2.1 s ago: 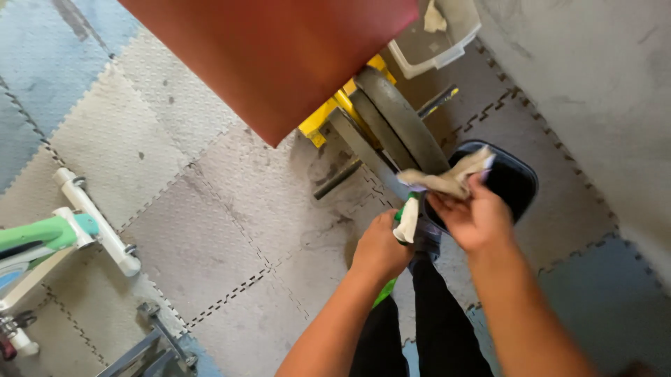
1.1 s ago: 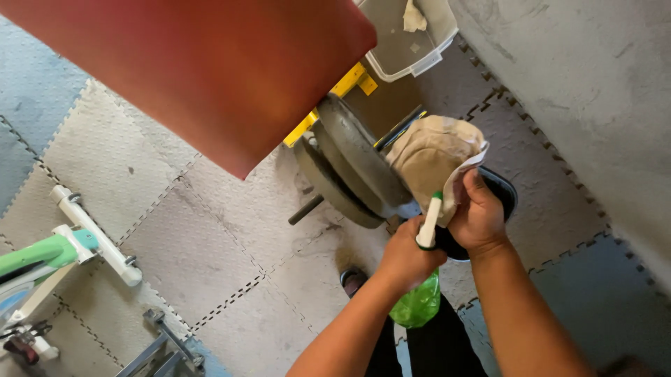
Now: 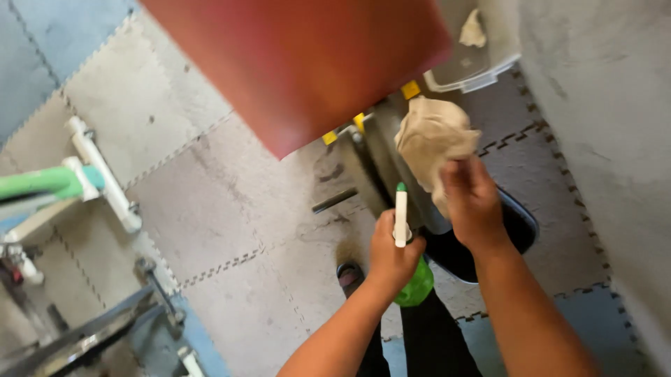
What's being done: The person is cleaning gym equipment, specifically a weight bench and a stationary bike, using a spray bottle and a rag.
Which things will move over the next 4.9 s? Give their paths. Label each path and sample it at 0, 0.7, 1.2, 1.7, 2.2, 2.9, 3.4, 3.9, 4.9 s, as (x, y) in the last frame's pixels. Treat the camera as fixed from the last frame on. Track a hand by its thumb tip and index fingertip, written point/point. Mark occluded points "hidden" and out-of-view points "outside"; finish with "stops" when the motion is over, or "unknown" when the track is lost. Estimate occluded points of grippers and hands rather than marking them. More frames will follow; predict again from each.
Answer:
green spray bottle with white trigger head: (408, 254) (317, 276) (291, 288) (277, 302) (274, 370) outside outside outside outside
beige cleaning rag: (434, 141) (396, 206) (386, 194) (351, 247) (345, 303) outside outside outside outside
left hand: (417, 239)/(402, 217) (326, 264)/(308, 239) (301, 279)/(289, 247) (289, 300)/(284, 261) (292, 375)/(296, 336) outside outside outside outside/(91, 352)
right hand: (449, 168)/(443, 166) (382, 243)/(383, 221) (368, 213)/(375, 198) (353, 259)/(356, 249) (363, 321)/(363, 307) outside outside outside outside

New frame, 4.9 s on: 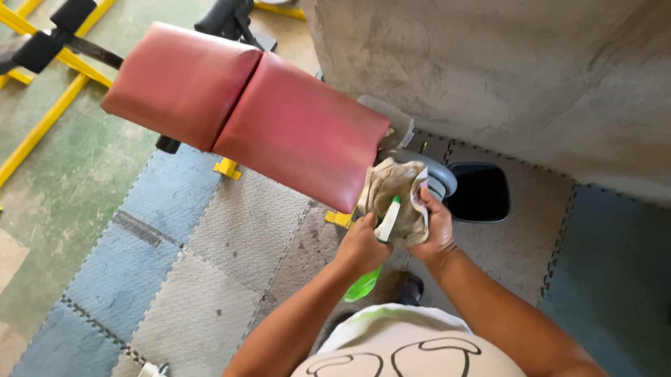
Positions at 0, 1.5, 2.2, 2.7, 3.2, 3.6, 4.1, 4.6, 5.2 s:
green spray bottle with white trigger head: (375, 251) (353, 233) (354, 229) (354, 222) (359, 215) (361, 215) (369, 212) (394, 205) (386, 213)
beige cleaning rag: (395, 194) (406, 210) (401, 213) (421, 231) (413, 226) (404, 207) (416, 238) (415, 219) (416, 216)
left hand: (389, 243)/(377, 220) (363, 237)/(381, 219) (369, 233)/(377, 219) (358, 227)/(375, 211) (364, 220)/(373, 203) (365, 219)/(373, 202) (371, 215)/(381, 201) (397, 208)/(404, 194) (392, 215)/(396, 201)
right hand: (423, 188)/(403, 181) (424, 223)/(414, 209) (414, 226)/(406, 216) (435, 240)/(436, 229) (412, 228)/(421, 226) (389, 216)/(394, 205) (424, 241)/(429, 238) (429, 208)/(426, 202) (426, 216)/(426, 214)

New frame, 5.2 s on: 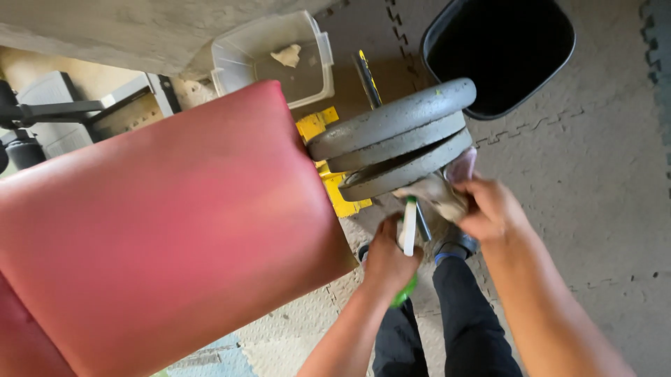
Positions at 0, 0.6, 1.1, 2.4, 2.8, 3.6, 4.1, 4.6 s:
green spray bottle with white trigger head: (406, 252) (392, 271) (399, 287) (385, 243) (391, 246) (382, 255) (387, 289) (386, 309)
beige cleaning rag: (442, 191) (381, 203) (456, 129) (438, 91) (421, 135) (415, 191) (409, 193) (439, 212)
left hand: (417, 250)/(400, 212) (403, 267)/(380, 228) (411, 284)/(402, 259) (397, 238)/(366, 197) (404, 240)/(377, 197) (397, 251)/(361, 203) (401, 291)/(387, 245) (401, 310)/(391, 265)
right hand: (460, 183)/(454, 171) (405, 196)/(400, 194) (459, 162)/(465, 133) (445, 142)/(437, 95) (441, 177)/(425, 145) (420, 235)/(403, 208) (412, 213)/(402, 193) (446, 217)/(438, 211)

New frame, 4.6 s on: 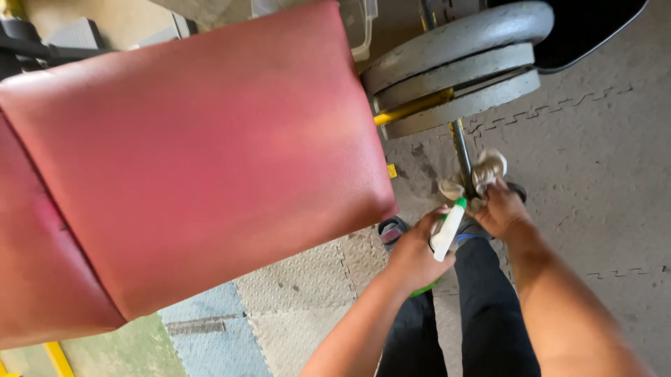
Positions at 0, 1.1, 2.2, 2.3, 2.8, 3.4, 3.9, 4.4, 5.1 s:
green spray bottle with white trigger head: (436, 251) outside hidden hidden hidden hidden hidden hidden outside
beige cleaning rag: (480, 176) outside hidden hidden hidden hidden hidden hidden outside
left hand: (453, 252)/(444, 207) outside unknown
right hand: (487, 181)/(479, 175) outside unknown

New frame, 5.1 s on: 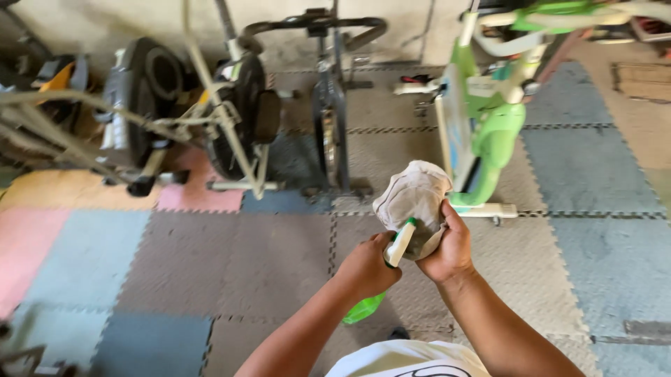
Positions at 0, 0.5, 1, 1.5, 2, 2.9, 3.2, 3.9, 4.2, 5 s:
green spray bottle with white trigger head: (382, 272) (443, 213) (439, 131) (434, 80) (440, 66) (449, 63) (454, 69) (439, 49) (426, 58) (431, 35)
beige cleaning rag: (414, 203) (497, 166) (586, 19) (544, 60) (533, 63) (526, 62) (575, 59) outside (535, 5) (494, 34)
left hand: (395, 271)/(394, 233) (464, 206)/(458, 172) (459, 124)/(461, 100) (452, 74)/(461, 54) (457, 62)/(466, 40) (464, 59)/(468, 34) (472, 65)/(476, 45) (457, 45)/(465, 39) (443, 55)/(442, 56) (442, 39)/(463, 34)
right hand: (445, 199)/(418, 190) (532, 156)/(503, 146) (595, 27)/(598, 15) (491, 67)/(502, 51) (485, 70)/(491, 54) (483, 65)/(484, 59) (523, 61)/(507, 46) outside (531, 4)/outside (509, 5)/(514, 11)

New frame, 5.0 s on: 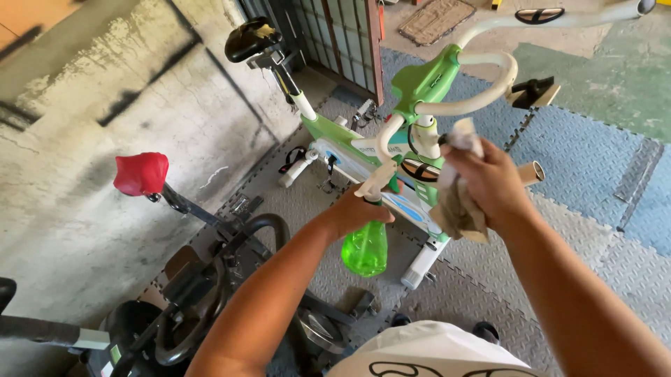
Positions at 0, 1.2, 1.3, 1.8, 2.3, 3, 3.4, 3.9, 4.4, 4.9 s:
green spray bottle with white trigger head: (369, 220) (376, 223) (375, 221) (382, 217) (380, 223) (383, 217) (364, 211) (356, 204) (362, 204) (391, 222)
beige cleaning rag: (459, 186) (431, 159) (427, 161) (432, 177) (436, 168) (423, 170) (426, 133) (433, 167) (428, 171) (424, 170)
left hand: (390, 219)/(400, 191) (400, 223)/(403, 201) (400, 222)/(403, 198) (408, 217)/(411, 179) (403, 225)/(411, 190) (409, 213)/(406, 177) (380, 204)/(375, 174) (372, 197)/(366, 162) (380, 201)/(378, 170) (414, 225)/(421, 181)
right hand: (449, 150)/(447, 145) (450, 132)/(438, 119) (441, 137)/(426, 130) (421, 153)/(414, 143) (424, 169)/(419, 151) (436, 135)/(412, 140) (394, 171)/(394, 136) (387, 175)/(383, 149) (381, 176)/(388, 161) (430, 197)/(425, 183)

